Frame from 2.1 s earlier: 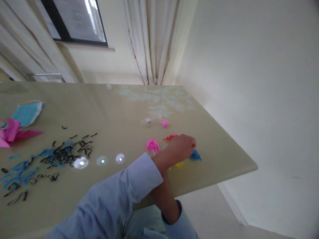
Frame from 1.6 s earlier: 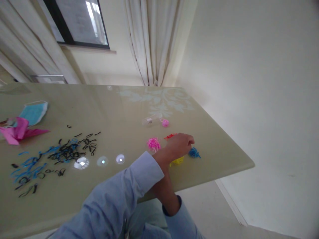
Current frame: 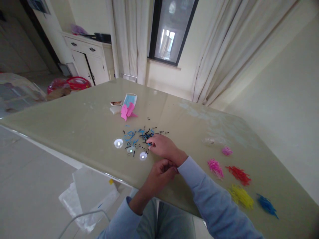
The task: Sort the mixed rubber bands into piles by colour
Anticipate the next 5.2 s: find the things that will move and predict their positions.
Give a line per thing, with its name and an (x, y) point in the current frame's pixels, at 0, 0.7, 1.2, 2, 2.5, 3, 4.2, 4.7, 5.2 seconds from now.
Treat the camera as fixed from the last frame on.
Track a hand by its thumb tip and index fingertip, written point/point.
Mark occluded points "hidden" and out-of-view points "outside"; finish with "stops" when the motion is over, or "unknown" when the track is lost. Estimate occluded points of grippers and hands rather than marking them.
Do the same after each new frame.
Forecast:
blue rubber band: hidden hidden hidden hidden hidden (166, 140) (270, 199) (282, 207) hidden
left hand: (180, 168)/(178, 170) (177, 167)/(175, 171) (177, 168)/(176, 171) (178, 167)/(176, 171) (178, 168)/(176, 172) (179, 167)/(179, 168) (176, 169)/(171, 165) (184, 170)/(172, 165) (174, 169)/(167, 164)
right hand: (150, 147)/(147, 143) (150, 144)/(149, 146) (150, 143)/(148, 145) (147, 148)/(145, 147) (147, 144)/(146, 145) (166, 142)/(164, 146) (280, 203)/(274, 208) (292, 211)/(287, 211) (284, 209)/(277, 206)

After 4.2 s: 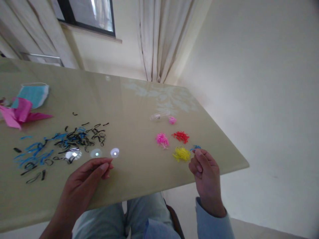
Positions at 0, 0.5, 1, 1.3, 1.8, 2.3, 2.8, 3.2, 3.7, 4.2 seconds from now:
blue rubber band: (192, 150) (205, 148) hidden hidden hidden hidden hidden hidden hidden hidden
left hand: (109, 166)/(108, 161) (112, 165)/(108, 162) (107, 167)/(106, 162) (108, 167)/(108, 162) (106, 164)/(111, 162) (20, 168)/(29, 161) (37, 164)/(46, 164) (37, 162)/(43, 167) (43, 162)/(47, 162) (43, 160)/(47, 162)
right hand: (197, 151)/(196, 155) (209, 149)/(208, 149) (206, 149)/(204, 148) (196, 154)/(195, 150) (142, 160)/(141, 155) (142, 162)/(141, 159) stops

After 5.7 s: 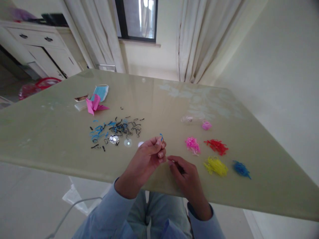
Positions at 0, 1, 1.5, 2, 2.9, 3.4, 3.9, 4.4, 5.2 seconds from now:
blue rubber band: hidden hidden hidden hidden hidden hidden (131, 121) (139, 123) (207, 145)
left hand: (166, 143)/(162, 145) (244, 164)/(247, 166) (242, 163)/(245, 165) (228, 163)/(233, 165) (146, 159)/(149, 159) (141, 153)/(146, 154) (141, 152)/(144, 154) (140, 151)/(142, 153) (138, 151)/(139, 150)

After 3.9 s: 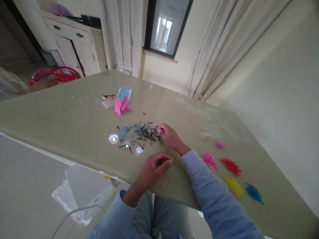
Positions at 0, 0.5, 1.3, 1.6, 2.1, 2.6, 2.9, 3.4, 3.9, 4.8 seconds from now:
blue rubber band: (157, 128) (182, 135) (243, 165) (268, 190) hidden hidden hidden hidden hidden hidden
left hand: (173, 161)/(173, 163) (172, 160)/(170, 161) (168, 158)/(165, 158) (168, 160)/(163, 158) (168, 160)/(163, 158) (169, 160)/(165, 160) (170, 160)/(168, 158) (148, 132)/(148, 130) (147, 131)/(147, 132) (142, 131)/(142, 131)
right hand: (159, 129)/(159, 132) (184, 137)/(183, 141) (249, 170)/(243, 173) (275, 193)/(268, 196) (267, 197)/(262, 198) (251, 195)/(246, 193) (210, 183)/(207, 197) (198, 181)/(207, 197) stops

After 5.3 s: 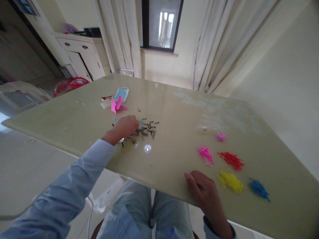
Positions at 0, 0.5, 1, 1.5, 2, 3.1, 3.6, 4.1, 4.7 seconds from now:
blue rubber band: hidden hidden (143, 122) (179, 137) (196, 135) (274, 179) hidden hidden hidden
right hand: (187, 174)/(193, 190) (187, 174)/(194, 190) (187, 174)/(193, 190) (188, 172)/(194, 190) (191, 171)/(193, 190) (189, 171)/(183, 167) (190, 172)/(190, 160) (187, 175)/(184, 166) (190, 163)/(190, 177)

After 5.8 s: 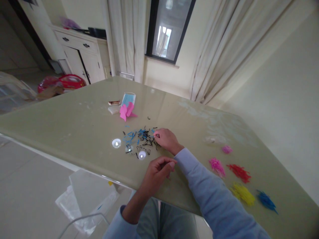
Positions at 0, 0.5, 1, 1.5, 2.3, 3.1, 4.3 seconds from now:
blue rubber band: hidden hidden (169, 128) (220, 144) (288, 207) hidden hidden
left hand: (175, 162)/(177, 164) (174, 162)/(175, 162) (173, 161)/(174, 163) (170, 161)/(171, 161) (174, 169)/(168, 165) (177, 173)/(172, 170) (150, 130)/(150, 132)
right hand: (155, 135)/(154, 138) (154, 135)/(153, 137) (168, 131)/(169, 135) (222, 149)/(219, 154) (292, 210)/(286, 212) (277, 209)/(266, 205) (213, 188)/(220, 204)

